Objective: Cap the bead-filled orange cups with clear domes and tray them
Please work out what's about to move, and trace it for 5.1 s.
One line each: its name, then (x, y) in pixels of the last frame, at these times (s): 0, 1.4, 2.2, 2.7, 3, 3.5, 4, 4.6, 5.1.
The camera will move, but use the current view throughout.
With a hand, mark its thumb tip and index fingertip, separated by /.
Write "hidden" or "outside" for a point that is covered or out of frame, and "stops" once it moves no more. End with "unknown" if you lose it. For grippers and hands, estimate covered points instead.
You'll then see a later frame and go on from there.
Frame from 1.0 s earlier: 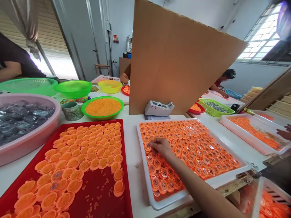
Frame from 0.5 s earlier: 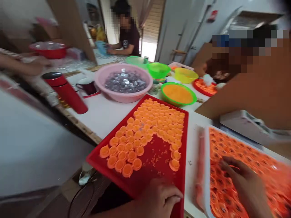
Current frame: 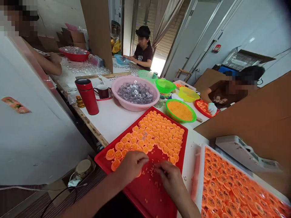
bead-filled orange cup: (138, 173) (138, 173) (152, 166) (156, 161) (155, 157) (155, 159) (155, 160) (163, 175) (165, 174)
clear plastic dome: hidden hidden hidden hidden hidden hidden (160, 182) (167, 169) (168, 169)
left hand: (146, 159)/(149, 163) (149, 164)/(150, 165) (152, 163)/(156, 165) (159, 160)/(161, 155) (159, 158)/(161, 152) (161, 160)/(161, 155) (159, 162)/(161, 155) (168, 169)/(172, 167) (167, 172)/(173, 167)
right hand: (158, 168)/(153, 173) (165, 151)/(159, 151) (160, 174)/(153, 168) (163, 184)/(154, 176) (170, 176)/(166, 171) (165, 188)/(158, 188) (163, 185)/(159, 186) (170, 173)/(169, 173) (171, 172)/(172, 170)

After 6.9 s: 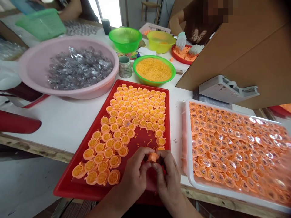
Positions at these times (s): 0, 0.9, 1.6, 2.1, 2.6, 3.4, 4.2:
bead-filled orange cup: (152, 157) (216, 142) hidden hidden hidden hidden hidden
bead-filled orange cup: (123, 151) (123, 151) (123, 151) (123, 151) (123, 150) (147, 155) (144, 154)
clear plastic dome: (127, 123) (127, 123) (126, 121) (125, 120) (149, 148) (157, 159) (160, 159)
left hand: (150, 159)/(156, 154) (143, 148)/(144, 144) (123, 123)/(130, 124) (121, 123)/(125, 123) (120, 151)/(121, 156) (148, 160)/(152, 150) (147, 159)/(149, 149)
right hand: (159, 161)/(156, 157) (214, 133)/(209, 135) (152, 132)/(147, 133) (127, 125)/(124, 127) (150, 149)/(150, 148) (159, 158)/(158, 155) (161, 156)/(161, 152)

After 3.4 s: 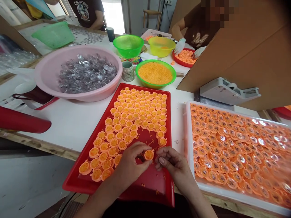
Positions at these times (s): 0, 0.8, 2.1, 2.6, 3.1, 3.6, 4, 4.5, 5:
bead-filled orange cup: (149, 155) (146, 154) (147, 150) (149, 150) (150, 152) (153, 156) (155, 157) (154, 159) (154, 160)
left hand: (149, 159)/(153, 150) (148, 159)/(150, 149) (149, 154)/(150, 146) (147, 154)/(148, 147) (150, 156)/(151, 148) (151, 158)/(156, 153) (157, 161)/(159, 150) (156, 161)/(158, 154) (157, 163)/(159, 153)

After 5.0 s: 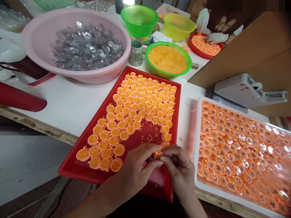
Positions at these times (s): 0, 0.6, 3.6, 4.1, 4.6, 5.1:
bead-filled orange cup: (158, 155) (159, 154) (214, 133) (214, 132) hidden hidden
clear plastic dome: (158, 153) (158, 150) (214, 132) (215, 131) hidden hidden
handful of clear domes: hidden hidden hidden hidden (140, 122) (163, 166)
right hand: (162, 156)/(164, 156) (162, 158)/(166, 158) (210, 133)/(212, 128) (213, 133)/(215, 129) unknown

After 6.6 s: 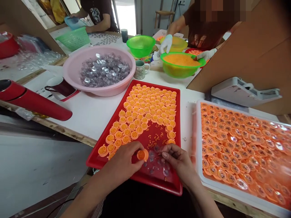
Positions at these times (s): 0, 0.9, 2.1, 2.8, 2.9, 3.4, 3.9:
bead-filled orange cup: (142, 155) (162, 147) (161, 143) (165, 144) (167, 141) (172, 141) (178, 149)
clear plastic dome: (158, 150) (163, 145) (162, 140) (165, 144) (167, 142) (174, 144) (180, 146)
left hand: (142, 159)/(144, 156) (165, 147)/(166, 140) (164, 145)/(159, 138) (169, 143)/(162, 139) (170, 141)/(163, 137) (176, 142)/(172, 141) (180, 142)/(181, 149)
right hand: (160, 154)/(162, 156) (165, 146)/(166, 148) (168, 149)/(167, 140) (164, 148)/(169, 144) (169, 145)/(172, 143) (177, 146)/(175, 142) (187, 146)/(181, 149)

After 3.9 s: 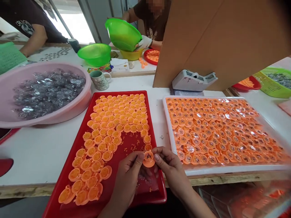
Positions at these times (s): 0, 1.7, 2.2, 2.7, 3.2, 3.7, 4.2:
bead-filled orange cup: (149, 159) (205, 126) hidden hidden hidden hidden hidden
clear plastic dome: (149, 156) (205, 125) hidden hidden hidden hidden hidden
bead-filled orange cup: (105, 173) (105, 173) (105, 173) (114, 174) (123, 163) (127, 164) (126, 166)
right hand: (154, 154)/(152, 157) (201, 125)/(203, 125) unknown

